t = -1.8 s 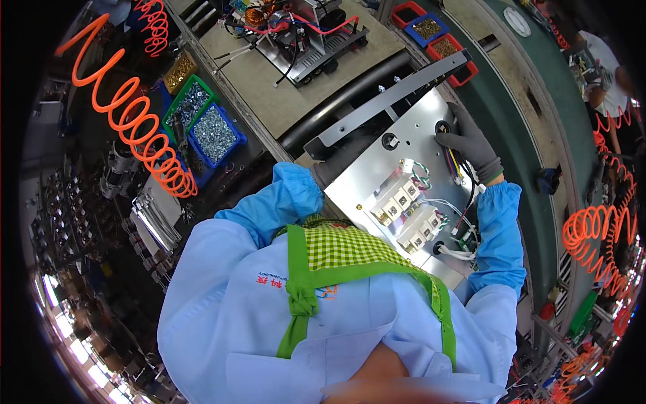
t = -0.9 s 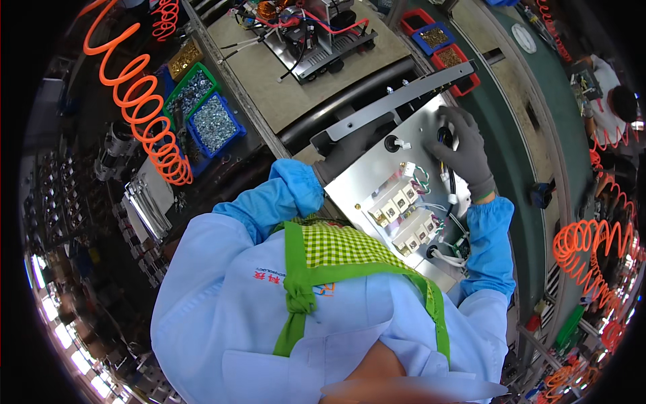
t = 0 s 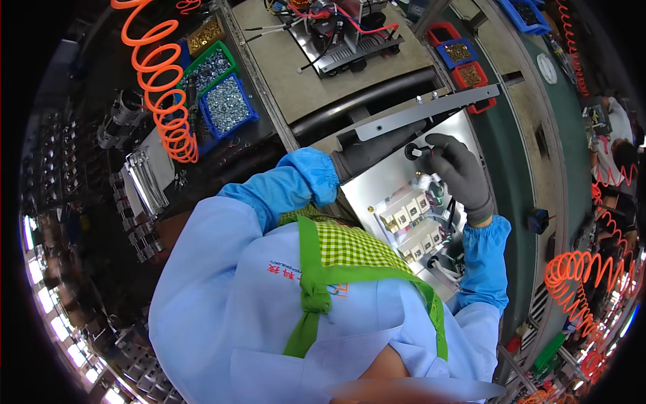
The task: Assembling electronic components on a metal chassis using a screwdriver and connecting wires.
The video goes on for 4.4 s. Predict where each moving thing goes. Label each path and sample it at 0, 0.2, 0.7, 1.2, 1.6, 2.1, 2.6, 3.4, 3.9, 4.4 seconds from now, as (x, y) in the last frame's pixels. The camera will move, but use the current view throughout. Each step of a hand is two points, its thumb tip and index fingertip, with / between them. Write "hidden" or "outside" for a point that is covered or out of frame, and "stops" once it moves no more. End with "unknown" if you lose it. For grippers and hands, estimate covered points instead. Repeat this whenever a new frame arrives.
silver metal chassis with circuit board: (419, 192) (416, 191) (415, 190) (417, 197) (426, 201) (419, 204) (419, 204) (433, 203) (426, 195) (421, 191)
thin black cable with white connector: (417, 153) (431, 143) (429, 143) (447, 172) (476, 178) (434, 166) stops
thick black cable with ring terminal: hidden hidden hidden hidden (461, 173) (478, 137) (448, 118) (512, 172) (407, 188) (407, 188)
left hand: (403, 124)/(420, 119) (404, 131)/(419, 122) (388, 125)/(413, 119) (374, 158)/(392, 133) (390, 210)/(395, 195) (373, 206)/(391, 189) (384, 168)/(394, 165) (386, 208)/(393, 201) (367, 145)/(380, 150) (335, 130)/(328, 104)
right hand: (439, 155)/(430, 141) (455, 144)/(444, 130) (428, 145)/(431, 135) (553, 192)/(527, 174) (595, 222)/(586, 184) (522, 168)/(506, 158) (448, 145)/(447, 115) (622, 211)/(610, 216) (560, 322)/(549, 294) (463, 293)/(466, 289)

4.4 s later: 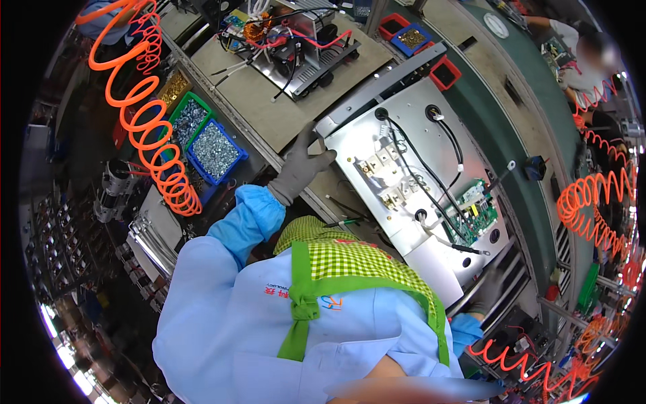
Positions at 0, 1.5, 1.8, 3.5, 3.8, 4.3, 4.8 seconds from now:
left hand: (329, 153)/(314, 131) (355, 220)/(357, 201) (371, 207)/(363, 198) (393, 259)/(403, 250) (397, 256)/(398, 247) (427, 270)/(424, 250) (435, 267)/(436, 256)
right hand: (495, 263)/(496, 259) (394, 270)/(395, 261) (398, 267)/(396, 254) (401, 276)/(409, 265) (413, 262)/(406, 257) (422, 246)/(427, 241) (410, 250)/(417, 241)

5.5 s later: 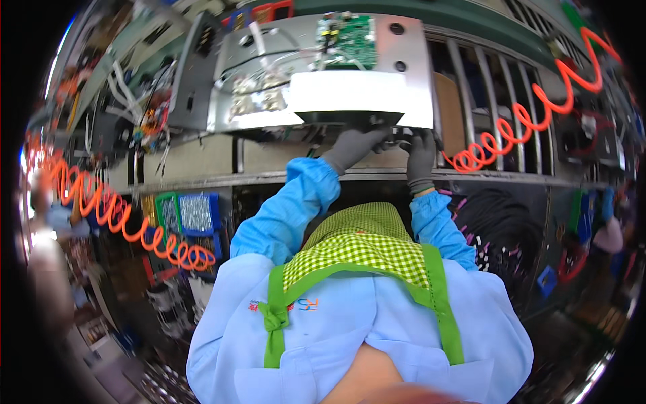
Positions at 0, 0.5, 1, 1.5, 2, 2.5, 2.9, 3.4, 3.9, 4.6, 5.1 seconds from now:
black pneumatic screwdriver: hidden (423, 130) (423, 130) (420, 83) (446, 70) stops
thin black wire: hidden hidden (413, 49) (413, 49) (413, 49) (444, 71) (429, 84) (409, 103) (405, 88) (395, 55) (394, 57)
thin blue wire: hidden hidden hidden hidden hidden hidden hidden hidden hidden (461, 57) (453, 68)
left hand: (392, 138)/(389, 136) (381, 141)/(378, 146) (347, 164)/(338, 152) (376, 66)/(365, 57) (381, 80)/(378, 68) (397, 78)/(393, 67) (402, 85)/(401, 73) (401, 90)/(400, 79) (412, 88)/(411, 85) (373, 27)/(376, 6) (389, 84)/(391, 78)
right hand: (418, 133)/(415, 124) outside (436, 102)/(434, 100) (417, 88)/(416, 89) (397, 92)/(391, 84) (467, 25)/(457, 22) (433, 109)/(424, 106) (416, 111)/(405, 104) (419, 87)/(414, 77) (502, 40)/(497, 48) (422, 112)/(410, 107)

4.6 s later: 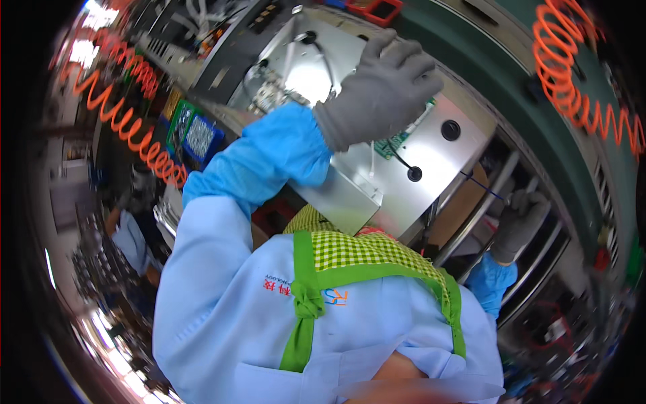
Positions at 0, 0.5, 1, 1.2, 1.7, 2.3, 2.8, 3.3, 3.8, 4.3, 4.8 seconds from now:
thin black wire: (399, 157) (384, 173) stops
thin blue wire: (482, 186) (466, 187) (451, 188) (460, 171) (414, 128) (397, 167) stops
wire bundle with red connectors: hidden hidden hidden hidden hidden (482, 100) hidden hidden hidden (454, 145) (451, 139)
left hand: (415, 101)/(434, 83) (393, 160)/(400, 155) (402, 162)/(412, 155) (408, 156)/(414, 151) (403, 77)/(421, 49) (429, 132)/(437, 107) (439, 141)/(446, 116) (446, 146)/(452, 122) (446, 151)/(452, 130) (445, 154)/(449, 132) (442, 150)/(445, 129)
right hand: (540, 201)/(527, 203) (411, 195)/(407, 181) (404, 172)/(410, 150) (411, 153)/(417, 133) (421, 102)/(418, 97) (481, 107)/(475, 99) (430, 150)/(430, 134) unknown

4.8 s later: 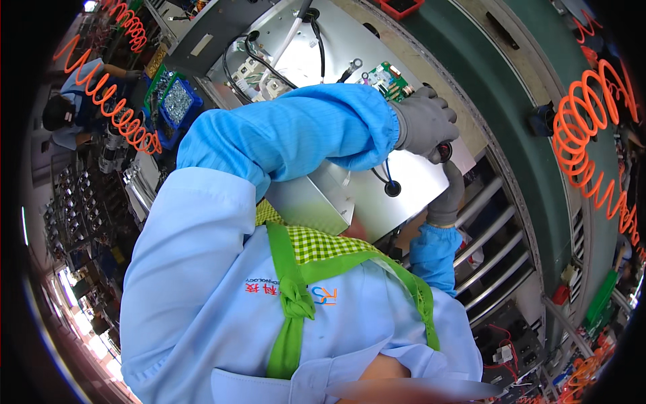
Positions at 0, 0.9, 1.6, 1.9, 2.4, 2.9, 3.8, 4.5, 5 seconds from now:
silver metal chassis with circuit board: (333, 121) (333, 121) (333, 121) (333, 121) (333, 121) (333, 121) (333, 121) (333, 121) (310, 122)
wire bundle with red connectors: (444, 150) (444, 155) (439, 155) (439, 153) (442, 154) (449, 157) (474, 161) (450, 147) (445, 136)
left hand: (433, 160)/(441, 140) (431, 162)/(440, 142) (427, 163)/(437, 140) (428, 160)/(439, 138) (432, 162)/(442, 140) (433, 163)/(440, 143) (434, 135)/(447, 119) (191, 73)/(196, 68) (219, 64)/(215, 57)
right hand: (450, 168)/(439, 157) (445, 173)/(433, 167) (442, 173)/(434, 160) (444, 167)/(437, 155) (450, 164)/(440, 152) (456, 170)/(442, 160) (469, 159)/(479, 148) (457, 158)/(457, 146) (497, 158)/(502, 148)

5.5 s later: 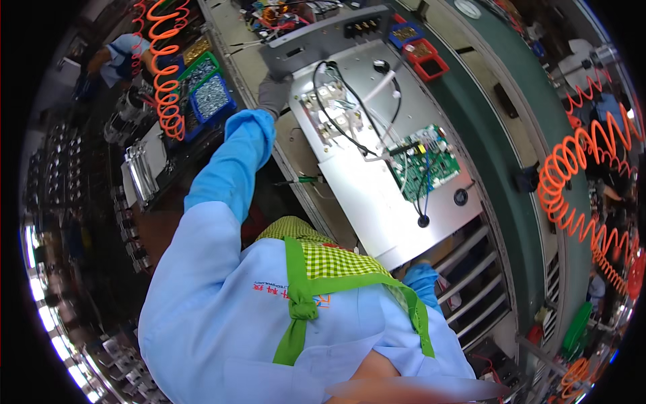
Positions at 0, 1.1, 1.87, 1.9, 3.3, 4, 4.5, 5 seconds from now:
silver metal chassis with circuit board: (376, 146) (351, 122) stops
black pneumatic screwdriver: hidden hidden (207, 141) (208, 142) (224, 78) (183, 124) (268, 156) (371, 67)
left hand: (301, 74)/(295, 68) (267, 97)/(265, 59) (198, 165)/(212, 133) (198, 164)/(208, 133) (186, 121)/(188, 120) (235, 100)/(242, 107) (310, 79)/(316, 89) (338, 73)/(354, 84)
right hand: (456, 215)/(449, 209) (399, 294)/(430, 287) (186, 152)/(214, 113) (189, 151)/(215, 116) (208, 84)/(225, 58) (183, 144)/(191, 92) (250, 177)/(291, 121) (344, 52)/(377, 28)

